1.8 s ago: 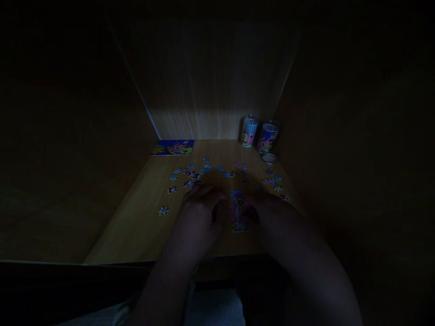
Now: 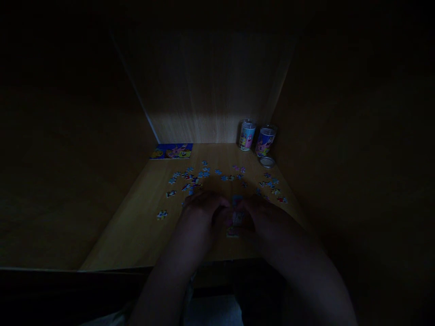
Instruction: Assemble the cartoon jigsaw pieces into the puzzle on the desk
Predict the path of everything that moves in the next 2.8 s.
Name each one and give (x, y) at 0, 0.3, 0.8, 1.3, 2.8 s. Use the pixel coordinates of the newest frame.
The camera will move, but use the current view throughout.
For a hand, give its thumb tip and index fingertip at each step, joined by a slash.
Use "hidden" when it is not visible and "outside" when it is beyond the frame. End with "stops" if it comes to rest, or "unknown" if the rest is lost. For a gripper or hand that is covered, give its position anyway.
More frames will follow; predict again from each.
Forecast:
partly assembled jigsaw section: (235, 217) (236, 217) (236, 217) (236, 217) (231, 206)
pink jigsaw piece: (235, 168) (235, 168) (235, 168) hidden (222, 201)
left hand: (226, 212)/(230, 212) (215, 203)/(218, 205) (226, 207)/(230, 211) (215, 202)/(220, 206) (228, 223)/(231, 226)
right hand: (239, 230)/(236, 222) (240, 230)/(234, 219) (253, 189)/(249, 193) (237, 159)/(237, 159) (223, 207)/(224, 200)

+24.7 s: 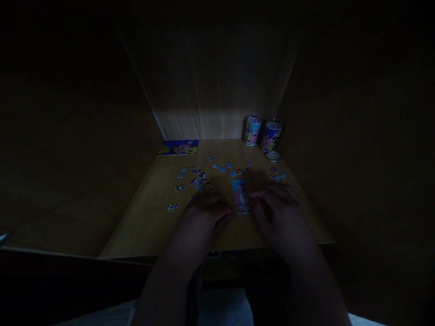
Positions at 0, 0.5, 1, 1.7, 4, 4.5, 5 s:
left hand: (232, 217)/(236, 219) (229, 215)/(233, 214) (227, 213)/(231, 211) (234, 217)/(239, 216) (211, 199)/(212, 195) (215, 202)/(219, 197) (217, 201)/(220, 200)

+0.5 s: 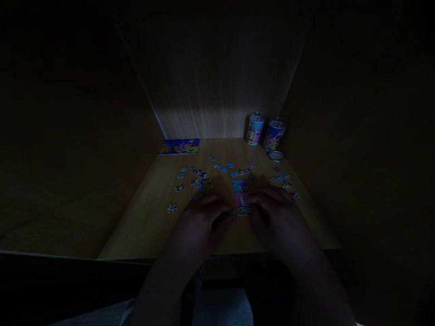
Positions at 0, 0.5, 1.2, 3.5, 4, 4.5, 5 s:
left hand: (230, 217)/(235, 216) (229, 215)/(233, 213) (235, 220)/(241, 218) (212, 200)/(213, 196) (216, 203)/(221, 198) (218, 203)/(222, 201) (222, 198)/(224, 200)

